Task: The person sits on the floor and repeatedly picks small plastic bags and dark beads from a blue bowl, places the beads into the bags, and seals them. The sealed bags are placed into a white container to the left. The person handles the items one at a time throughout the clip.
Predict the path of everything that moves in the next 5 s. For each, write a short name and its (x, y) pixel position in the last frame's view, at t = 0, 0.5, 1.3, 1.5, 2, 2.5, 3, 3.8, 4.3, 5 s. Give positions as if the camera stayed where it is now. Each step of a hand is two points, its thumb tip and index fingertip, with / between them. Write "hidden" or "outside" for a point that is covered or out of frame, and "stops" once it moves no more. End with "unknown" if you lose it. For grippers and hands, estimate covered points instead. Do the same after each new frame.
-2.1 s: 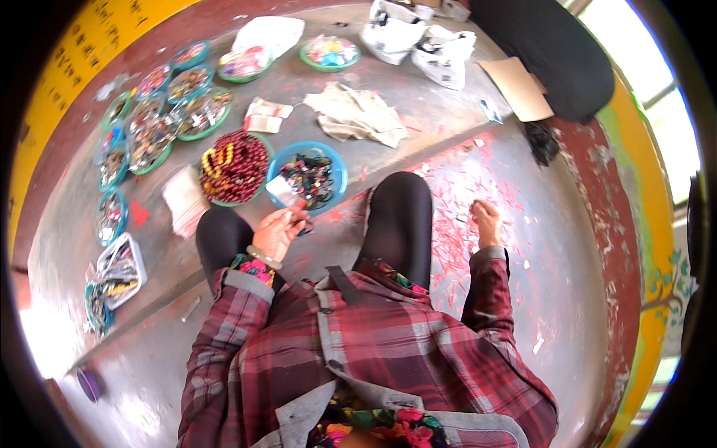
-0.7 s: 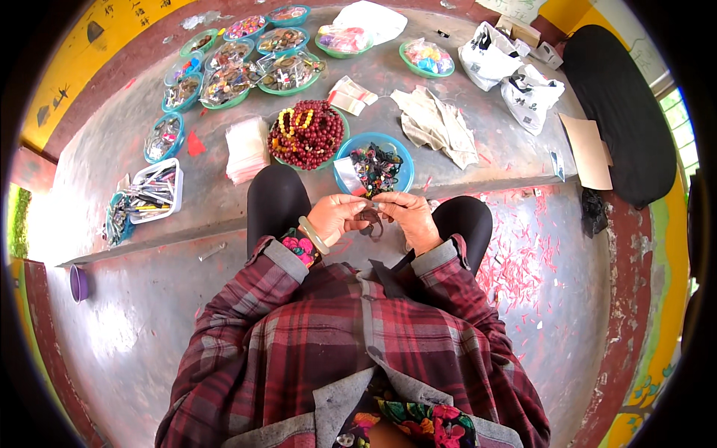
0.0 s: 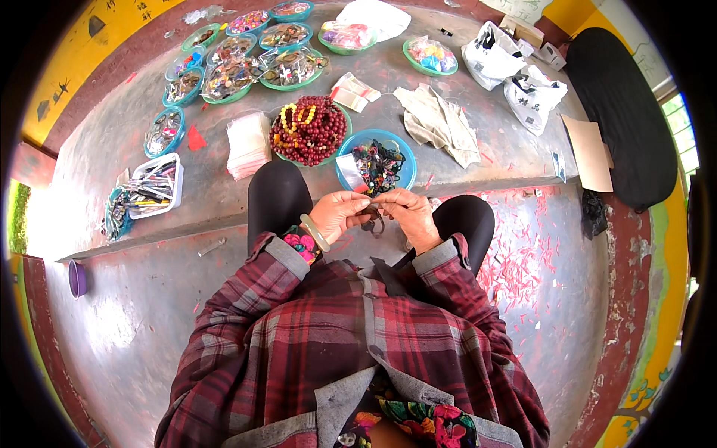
small clear plastic bag: (372, 207) (371, 206) (372, 205) (371, 203) (371, 210) (373, 203) (372, 196) (373, 201) (373, 201) (369, 191)
dark hair tie with teal bead: (373, 222) (372, 219) (370, 219) (362, 215) (363, 217) (361, 210) (370, 203) (372, 209) (373, 208) (368, 198)
left hand: (361, 199)/(369, 199) (361, 197)/(368, 199) (358, 193)/(367, 198) (360, 199)/(366, 201) (363, 206)/(361, 208) (359, 203)/(359, 204) (338, 180)/(346, 183) (353, 195)/(356, 197) (353, 194)/(356, 196) (344, 189)/(350, 191)
right hand: (386, 205)/(377, 200) (380, 203)/(376, 199) (385, 199)/(380, 200) (382, 204)/(379, 203) (374, 215)/(376, 212) (378, 206)/(379, 198) (391, 196)/(389, 198) (391, 195)/(388, 193) (395, 192)/(392, 195) (391, 192)/(387, 200)

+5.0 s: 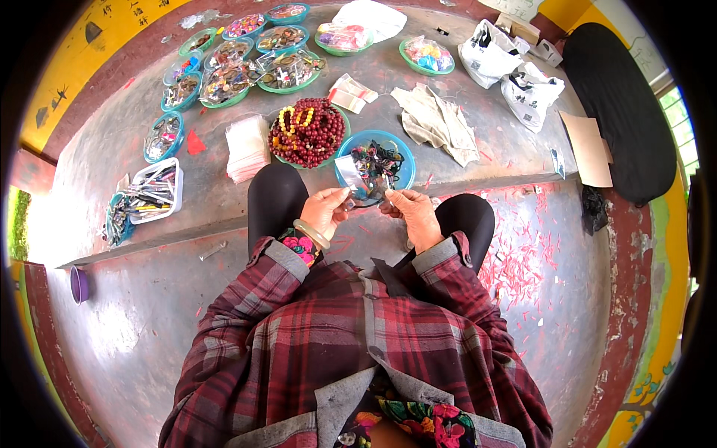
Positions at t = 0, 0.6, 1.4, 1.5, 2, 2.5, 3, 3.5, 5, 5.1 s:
dark hair tie with teal bead: (367, 198) (368, 197) (375, 206) (375, 206) (381, 204) (379, 205) (378, 202) (373, 206) (374, 202) (371, 199)
left hand: (343, 190)/(349, 192) (343, 190)/(349, 192) (352, 195)/(357, 199) (352, 195)/(357, 199) (358, 204)/(359, 206) (355, 204)/(355, 205) (357, 202)/(359, 200) (352, 194)/(361, 194) (351, 196)/(355, 197) (349, 195)/(352, 195)

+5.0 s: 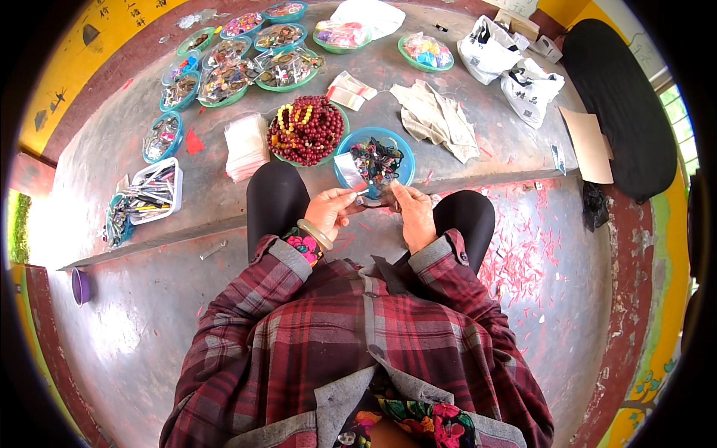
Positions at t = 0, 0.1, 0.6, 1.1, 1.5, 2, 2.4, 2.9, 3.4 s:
small clear plastic bag: (374, 194) (371, 191) (373, 191) (376, 194) (373, 188) (285, 142) (239, 186) (158, 140) (158, 140)
dark hair tie with teal bead: (373, 199) (370, 196) (372, 196) (376, 199) (373, 193) (285, 144) (240, 188) (159, 141) (159, 141)
left hand: (350, 194)/(354, 194) (348, 192)/(351, 193) (348, 191)/(351, 191) (353, 194)/(355, 193) (351, 187)/(354, 188) (263, 152)/(266, 150) (226, 193)/(227, 193) (168, 150)/(169, 152) (237, 177)/(243, 176)
right hand: (394, 186)/(387, 191) (395, 184)/(388, 191) (393, 188)/(390, 192) (395, 189)/(390, 193) (398, 186)/(390, 190) (393, 179)/(381, 192) (382, 184)/(375, 196) (375, 190)/(371, 202) (373, 198)/(370, 209)

